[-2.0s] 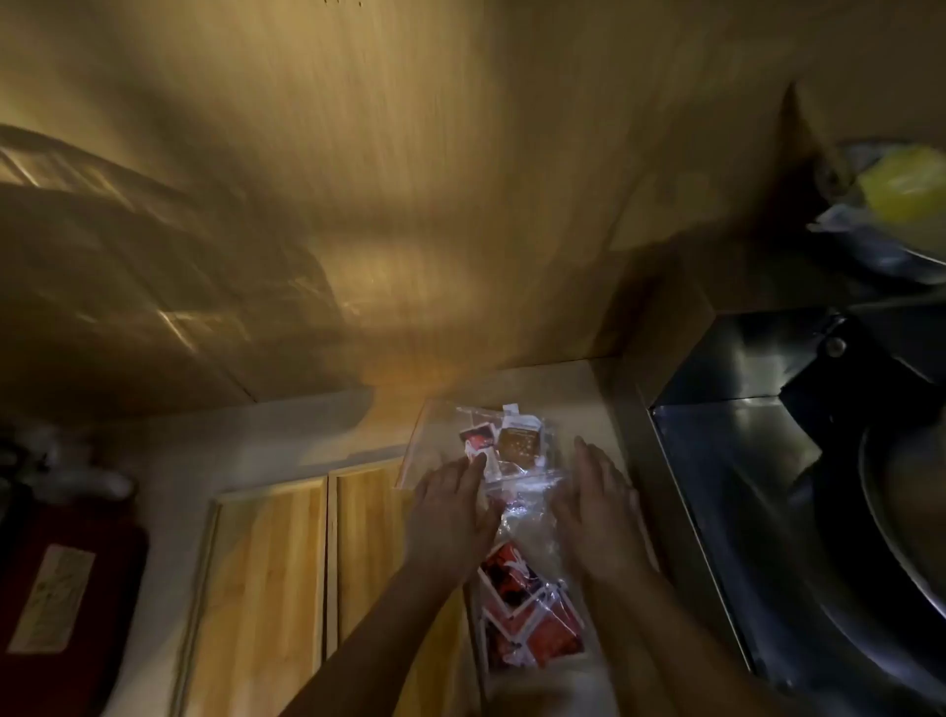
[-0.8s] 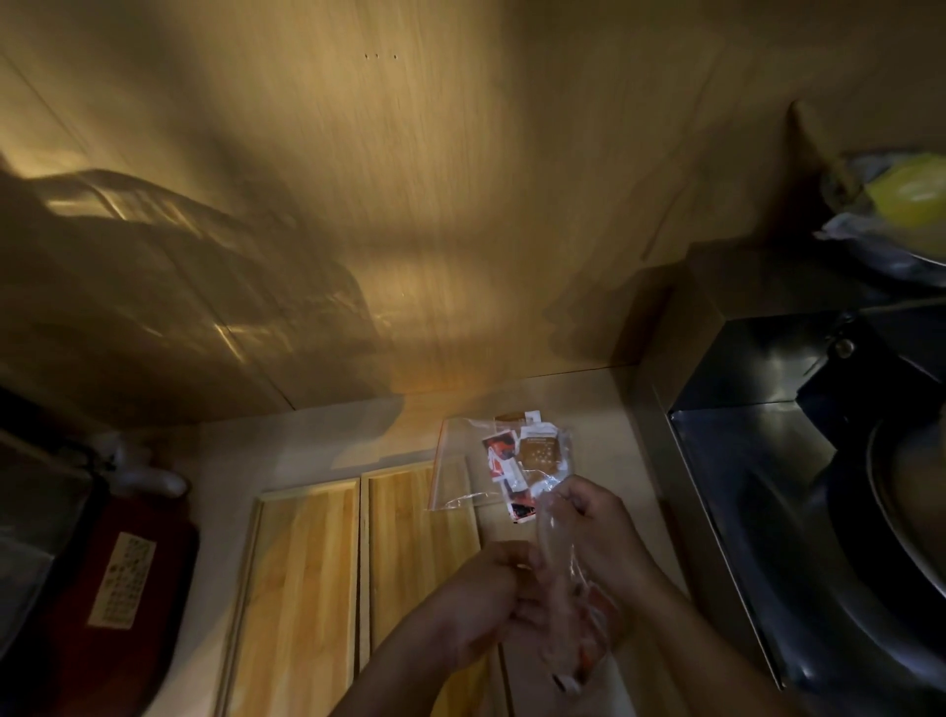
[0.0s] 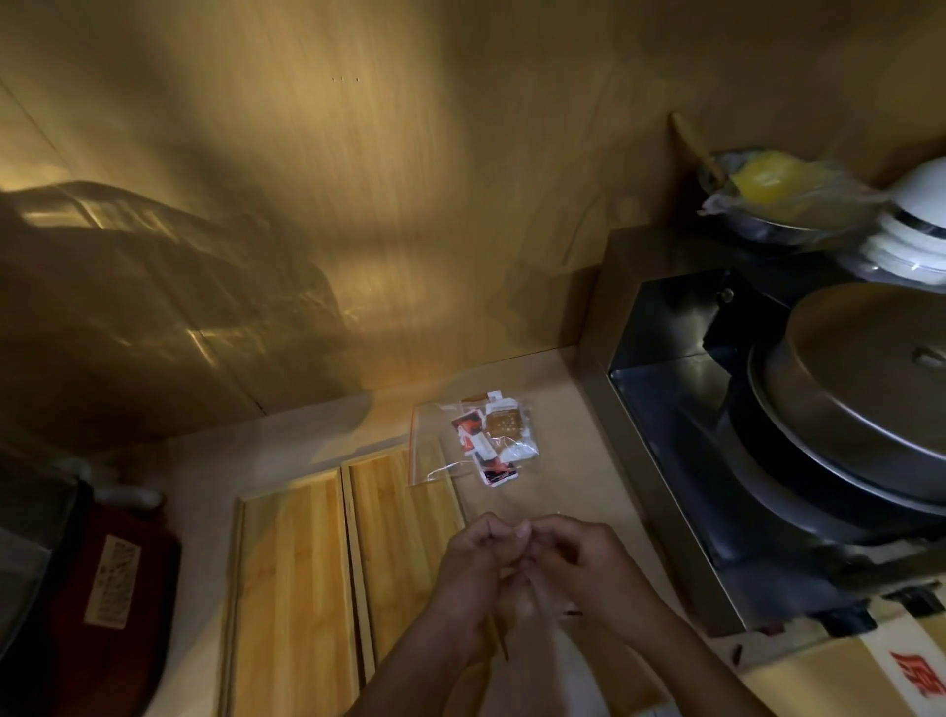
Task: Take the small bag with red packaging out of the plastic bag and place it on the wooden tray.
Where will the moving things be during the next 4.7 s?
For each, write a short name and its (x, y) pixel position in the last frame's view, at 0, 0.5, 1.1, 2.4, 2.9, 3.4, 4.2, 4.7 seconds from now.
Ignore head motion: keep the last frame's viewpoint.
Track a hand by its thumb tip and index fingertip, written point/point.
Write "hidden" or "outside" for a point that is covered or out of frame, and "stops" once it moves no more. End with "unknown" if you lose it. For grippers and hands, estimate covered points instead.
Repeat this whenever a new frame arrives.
clear plastic zip bag: (535, 574) (539, 585) (540, 585) (519, 596) (507, 601) (504, 605) (509, 602) (525, 596)
bunch of red packets: (566, 606) (546, 579) (543, 556) (530, 563) (530, 559) (507, 570) (506, 601) (522, 609)
left hand: (534, 529)/(519, 550) (538, 543)/(528, 570) (531, 574)/(524, 602) (504, 593)/(505, 613) (497, 574)/(486, 614) (472, 595)/(483, 588) (529, 610)/(499, 561) outside/(492, 668)
right hand: (526, 546)/(504, 540) (535, 577)/(523, 551) (552, 586)/(550, 618) (516, 600)/(534, 601) (495, 579)/(514, 602) (501, 593)/(507, 582) (548, 537)/(573, 589) (547, 528)/(538, 494)

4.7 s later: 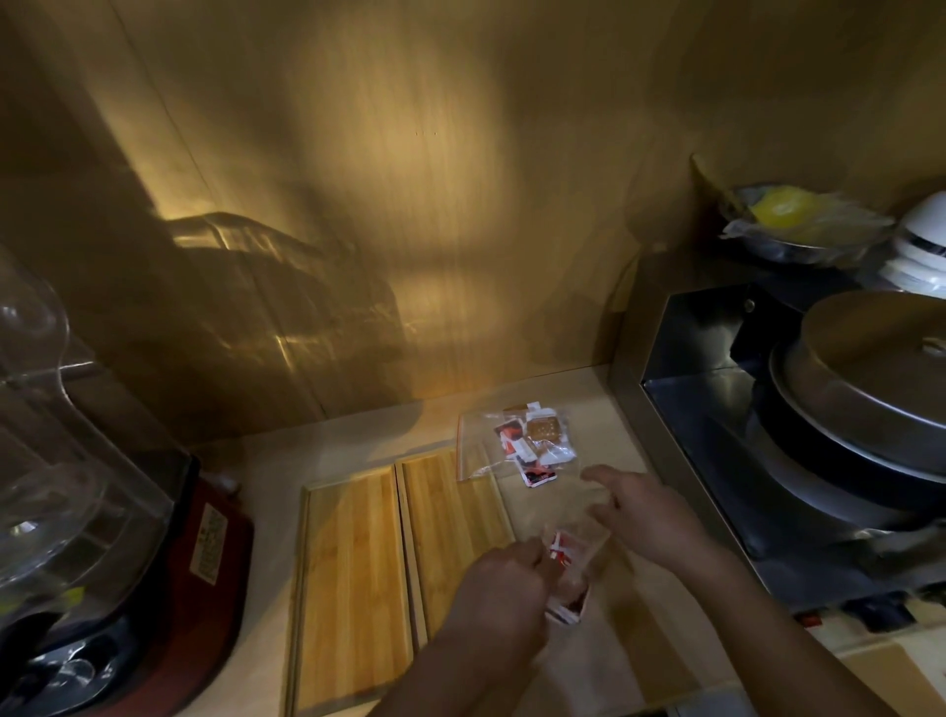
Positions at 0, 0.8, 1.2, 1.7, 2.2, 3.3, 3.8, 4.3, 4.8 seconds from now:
clear plastic zip bag: (569, 565) (479, 544) (455, 543) (450, 523) (459, 532) (461, 535) (464, 579) (463, 500) (535, 515)
bunch of red packets: (566, 577) (485, 564) (469, 583) (476, 575) (466, 578) (461, 541) (465, 554) (459, 561) (443, 548)
red packet with white border: hidden hidden hidden hidden hidden hidden (470, 586) (491, 538) (513, 487)
left hand: (532, 665)/(541, 621) (412, 532)/(424, 543) (384, 487)/(392, 470) (463, 594)/(433, 531) (425, 597)/(434, 585) (430, 571)/(434, 572) (437, 583)/(446, 604) (394, 510)/(398, 527) (484, 524)/(492, 520)
right hand: (589, 506)/(579, 479) (527, 499)/(535, 513) (479, 463)/(479, 472) (478, 591)/(473, 531) (522, 592)/(506, 598) (481, 561)/(477, 559) (484, 586)/(487, 595) (482, 490)/(489, 500) (570, 494)/(584, 507)

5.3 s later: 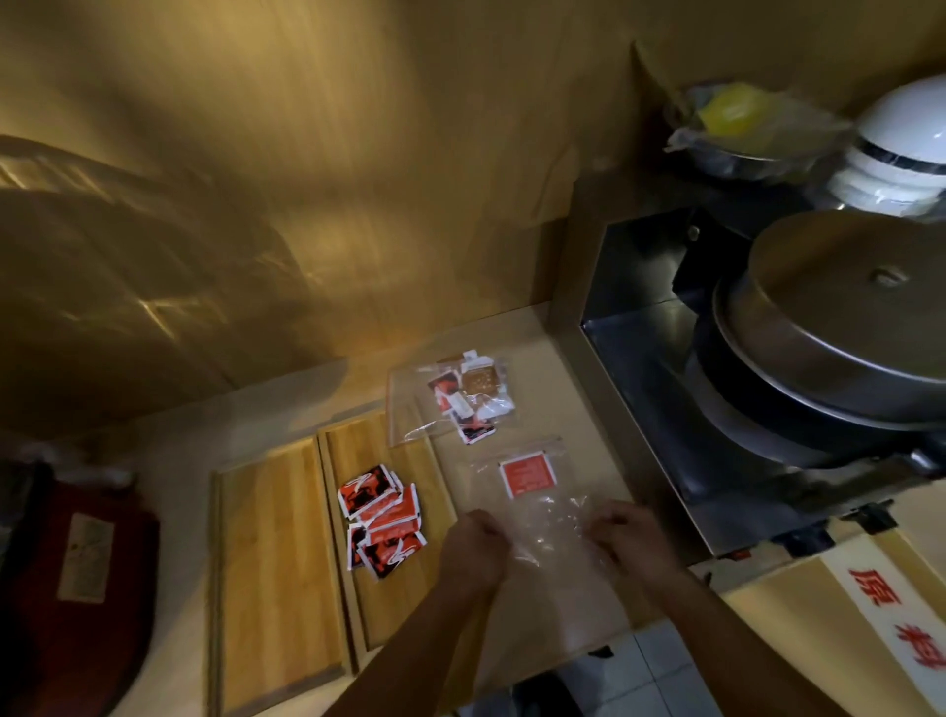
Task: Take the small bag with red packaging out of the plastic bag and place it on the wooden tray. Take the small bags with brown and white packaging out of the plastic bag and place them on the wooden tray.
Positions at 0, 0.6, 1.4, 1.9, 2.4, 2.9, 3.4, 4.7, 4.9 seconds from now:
clear plastic zip bag: (538, 514) (522, 500) (380, 451) (507, 479) (535, 505) (518, 477) stops
clear plastic zip bag: (449, 399) (449, 399) (449, 399) (449, 399) (449, 399) (441, 391) (446, 389) (249, 538) (241, 546)
bunch of brown and white packets: (482, 389) (482, 389) (482, 389) (482, 389) (482, 389) (480, 401) (480, 406) (275, 561) (263, 570)
red packet with white border: (528, 475) (501, 455) (387, 508) (364, 508) (364, 508) (364, 508) (364, 508) hidden hidden
left hand: (511, 539)/(516, 544) (459, 485)/(470, 488) (314, 509)/(321, 508) (461, 505)/(472, 499) (474, 480)/(473, 471) (458, 392)/(474, 407) (459, 410)/(469, 402) (181, 570)/(196, 583) (192, 578)/(202, 587)
right hand: (588, 533)/(589, 533) (544, 467)/(554, 473) (413, 457)/(425, 466) (539, 472)/(552, 475) (563, 450)/(569, 458) (449, 362)/(448, 363) (448, 357)/(448, 368) (258, 518)/(268, 494) (232, 517)/(239, 514)

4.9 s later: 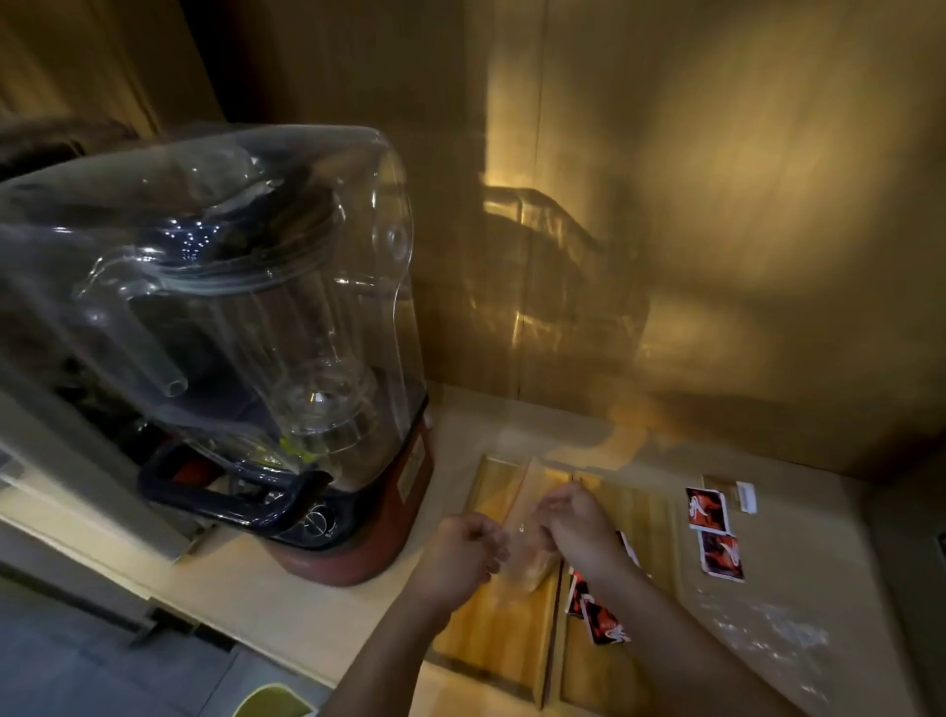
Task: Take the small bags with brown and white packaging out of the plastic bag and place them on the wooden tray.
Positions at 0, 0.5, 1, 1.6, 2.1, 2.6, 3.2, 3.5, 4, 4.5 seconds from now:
clear plastic zip bag: (528, 532) (532, 553) (536, 556) (535, 561) (532, 566) (531, 569) (533, 569) (534, 548) (509, 560) (502, 591)
bunch of brown and white packets: (529, 562) (520, 585) (526, 596) (532, 609) (534, 598) (533, 598) (530, 590) (530, 568) (503, 579) (504, 635)
left hand: (497, 533)/(508, 546) (541, 541)/(529, 553) (541, 532)/(535, 550) (525, 519)/(539, 541) (524, 534)/(524, 544) (519, 541)/(514, 520) (538, 530)/(507, 506) (516, 580)/(520, 569) (458, 535)/(462, 530) (466, 513)/(465, 516)
right hand: (529, 505)/(535, 506) (532, 525)/(533, 545) (535, 565)/(516, 570) (525, 534)/(540, 558) (535, 533)/(539, 559) (525, 541)/(541, 548) (559, 518)/(571, 545) (562, 530)/(573, 475) (545, 506)/(550, 519) (539, 501)/(550, 529)

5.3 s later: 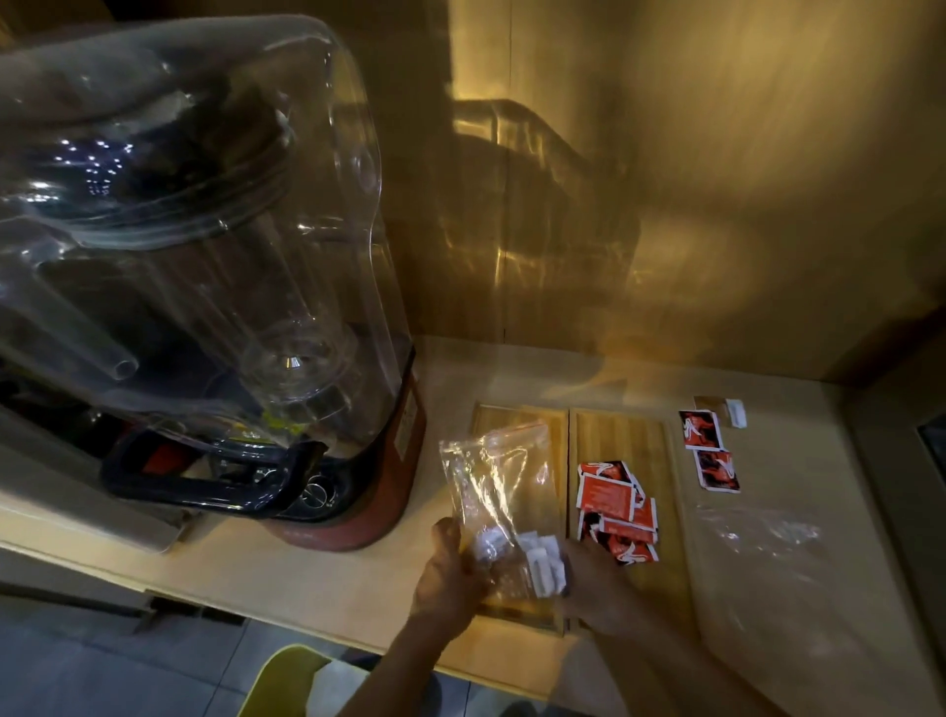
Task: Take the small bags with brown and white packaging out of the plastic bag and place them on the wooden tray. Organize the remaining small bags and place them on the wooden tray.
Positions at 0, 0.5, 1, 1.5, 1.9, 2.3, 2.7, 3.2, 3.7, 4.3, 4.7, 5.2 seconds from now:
clear plastic zip bag: (504, 510) (510, 503) (513, 501) (515, 504) (521, 510) (637, 461) (785, 484) (763, 576) (772, 565) (754, 541) stops
bunch of brown and white packets: (519, 563) (510, 525) (508, 481) (515, 505) (497, 503) stops
red and black packet: (701, 430) (701, 430) (701, 430) (701, 430) (701, 430) (701, 430) (701, 430) (701, 430) (701, 430) (701, 430) (699, 426) (703, 409)
left hand: (489, 576)/(463, 524) (477, 546)/(480, 546) (470, 530)/(472, 532) (458, 437)/(459, 448) (472, 435)/(471, 452) (594, 422)/(591, 434) (751, 530)/(770, 539) (760, 644)/(741, 635) (747, 527)/(730, 516) (709, 438)/(655, 391) (676, 456)/(636, 440) (671, 455)/(633, 445)
right hand: (544, 601)/(528, 569) (550, 544)/(552, 557) (555, 535)/(567, 558) (562, 446)/(575, 483) (577, 444)/(591, 486) (729, 429)/(721, 469) (903, 559)/(903, 567) (890, 684)/(890, 687) (870, 552)/(861, 551) (750, 434)/(741, 445) (696, 420)/(723, 423) (697, 423)/(719, 409)

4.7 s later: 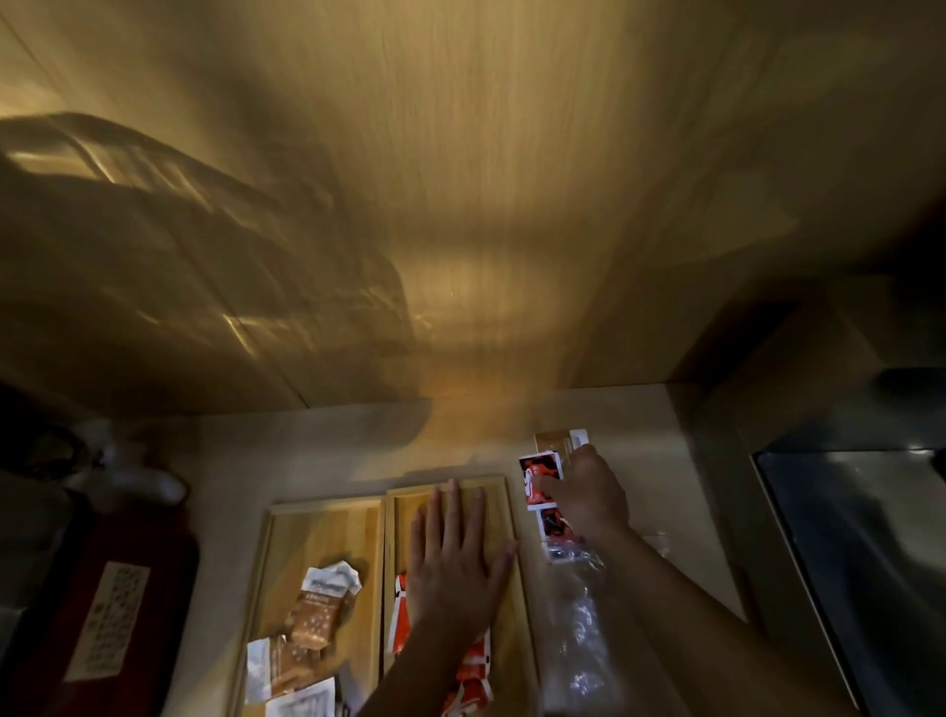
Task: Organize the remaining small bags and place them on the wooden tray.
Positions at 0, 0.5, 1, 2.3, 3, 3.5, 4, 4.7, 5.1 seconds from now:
red and black packet: (541, 478) (541, 458) (546, 448) (649, 490) (513, 543) (462, 668) (399, 690) hidden hidden
red and black packet: (560, 531) (560, 531) (560, 531) (575, 516) (382, 606) outside outside outside hidden
brown packet with white end: (562, 444) (550, 470) (554, 475) (636, 518) (514, 573) (480, 708) (490, 686) (387, 673) (298, 684)
left hand: (510, 537)/(474, 509) (505, 535)/(473, 513) (509, 540)/(477, 515) (550, 506)/(547, 499) (387, 616)/(368, 627) (395, 668)/(399, 679) (354, 684)/(368, 711) outside outside
right hand: (534, 474)/(566, 468) (537, 475)/(555, 460) (534, 479)/(540, 460) (621, 506)/(628, 494) (492, 545)/(493, 561) (440, 692)/(455, 700) (488, 705)/(472, 674) (375, 673)/(382, 661) (305, 699)/(316, 669)

